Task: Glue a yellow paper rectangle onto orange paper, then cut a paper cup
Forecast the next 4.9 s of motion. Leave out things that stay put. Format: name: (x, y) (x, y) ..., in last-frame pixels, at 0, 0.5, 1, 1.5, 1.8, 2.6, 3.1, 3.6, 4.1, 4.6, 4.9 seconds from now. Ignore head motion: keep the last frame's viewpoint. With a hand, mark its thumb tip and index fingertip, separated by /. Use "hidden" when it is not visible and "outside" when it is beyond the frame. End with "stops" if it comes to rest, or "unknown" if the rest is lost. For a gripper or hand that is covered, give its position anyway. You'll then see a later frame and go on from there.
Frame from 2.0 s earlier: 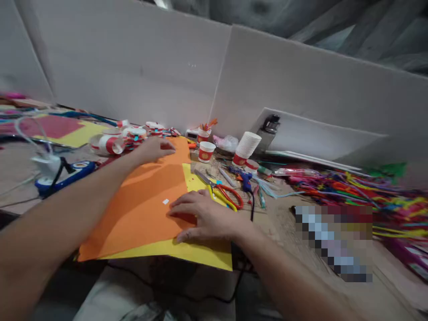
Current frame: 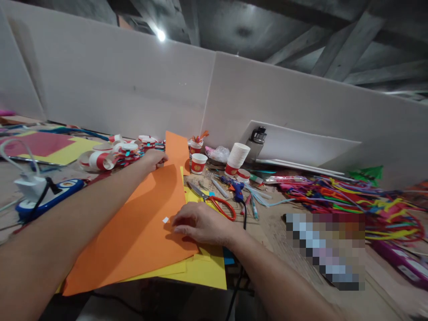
small orange paper rectangle: (176, 153) (175, 125) (208, 173) (196, 177) (192, 183) (190, 184) (189, 183) (191, 178) (185, 173) (187, 178) (195, 170)
left hand: (169, 159)/(162, 156) (165, 138)/(163, 132) (198, 181)/(201, 174) (191, 170)/(193, 167) (189, 169)/(191, 166) (187, 173)/(193, 169) (184, 166)/(189, 164) (186, 169)/(191, 167) (182, 169)/(186, 164) (186, 175)/(191, 172) (191, 179)/(198, 170)
right hand: (175, 230)/(170, 227) (179, 214)/(177, 216) (211, 177)/(212, 173) (200, 185)/(200, 183) (197, 187)/(196, 184) (195, 188)/(194, 185) (196, 187)/(194, 186) (200, 186)/(199, 189) (207, 186)/(212, 166) (202, 189)/(197, 186) (205, 181)/(205, 177)

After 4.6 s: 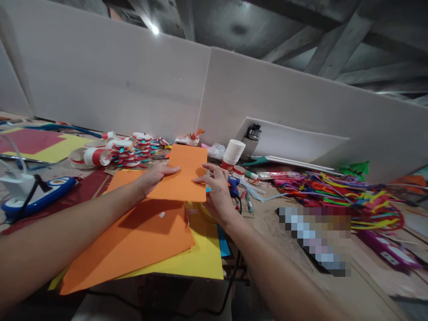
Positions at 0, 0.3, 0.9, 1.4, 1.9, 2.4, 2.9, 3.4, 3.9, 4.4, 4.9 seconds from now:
small orange paper rectangle: (183, 174) (191, 165) (197, 165) (197, 163) (217, 150) (199, 159) (204, 159) (171, 131) (204, 161) (193, 165) (196, 164)
left hand: (182, 171)/(187, 168) (187, 174)/(194, 165) (186, 168)/(195, 166) (191, 174)/(198, 167) (185, 164)/(188, 156) (191, 173)/(193, 176) (193, 173)/(193, 177) (169, 149)/(169, 149) (181, 171)/(192, 169) (183, 176)/(190, 174) (189, 184)/(195, 178)
right hand: (198, 185)/(193, 182) (201, 177)/(201, 172) (206, 175)/(204, 176) (204, 175)/(204, 175) (220, 164)/(218, 166) (199, 177)/(202, 171) (203, 174)/(206, 176) (214, 166)/(215, 166) (205, 172)/(205, 172) (201, 178)/(199, 174) (200, 177)/(202, 172)

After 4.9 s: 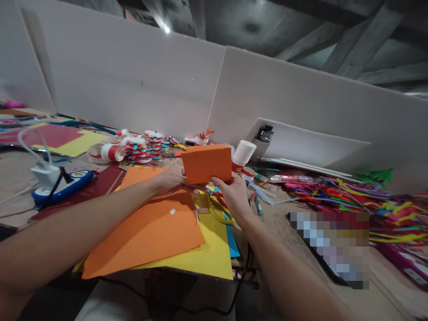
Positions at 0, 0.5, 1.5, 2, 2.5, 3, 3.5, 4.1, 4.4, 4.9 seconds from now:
small orange paper rectangle: (207, 164) (214, 161) (213, 162) (219, 160) (211, 163) (210, 166) stops
left hand: (199, 183)/(206, 177) (202, 179)/(210, 173) (207, 181)/(210, 176) (204, 175)/(195, 162) (196, 164)/(200, 166) (201, 177)/(203, 176) (203, 178)/(206, 177) (199, 171)/(197, 176) (203, 180)/(198, 180) (203, 178)/(200, 181)
right hand: (211, 177)/(212, 172) (215, 174)/(218, 172) (216, 173)/(217, 173) (220, 171)/(220, 173) (212, 176)/(214, 172) (219, 172)/(221, 170) (218, 172)/(221, 174) (217, 173)/(226, 167) (218, 173)/(218, 172) (220, 171)/(219, 174)

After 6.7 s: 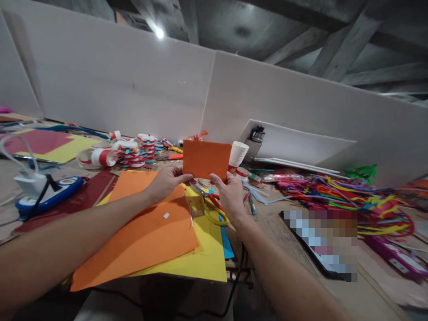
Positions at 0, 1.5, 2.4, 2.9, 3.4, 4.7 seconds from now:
small orange paper rectangle: (207, 160) (162, 126) hidden hidden hidden (141, 196)
large orange paper sheet: (140, 233) (140, 233) (210, 147) (204, 110) (137, 206) (145, 226)
left hand: (195, 175)/(194, 179) (161, 138)/(162, 138) unknown
right hand: (211, 173)/(211, 174) (174, 261)/(161, 216) (254, 154)/(252, 156) (246, 150)/(244, 147) (150, 256)/(150, 221) unknown

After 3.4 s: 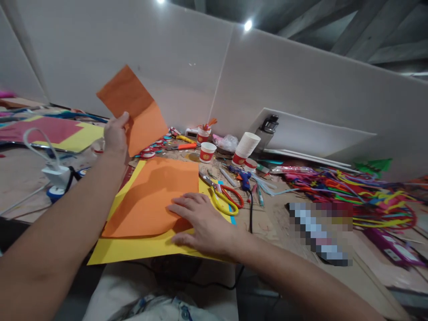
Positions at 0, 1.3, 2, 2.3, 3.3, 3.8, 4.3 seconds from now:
small orange paper rectangle: hidden (158, 188) (173, 196) stops
large orange paper sheet: (155, 198) (166, 219) stops
slim gray utility knife: (227, 177) hidden (198, 173) (200, 183) (200, 181) (204, 176) (212, 184)

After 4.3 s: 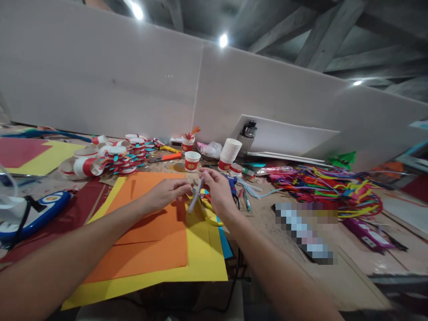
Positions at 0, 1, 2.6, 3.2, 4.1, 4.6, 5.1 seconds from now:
small orange paper rectangle: (146, 223) (147, 200) (153, 144) (149, 144) (130, 135) (120, 130) (133, 135)
large orange paper sheet: (143, 247) (143, 247) (130, 213) (195, 174) (140, 196) (126, 226) (125, 230)
slim gray utility knife: (195, 196) hidden (248, 209) stops
left hand: (192, 186)/(192, 193) (149, 186)/(143, 181) (150, 155)/(151, 152) (150, 156)/(151, 153) unknown
right hand: (203, 172)/(199, 170) (203, 194)/(204, 177) (154, 237)/(148, 230) (229, 155)/(232, 147) (190, 216)/(171, 205) (145, 277)/(143, 233) (131, 291)/(140, 255)

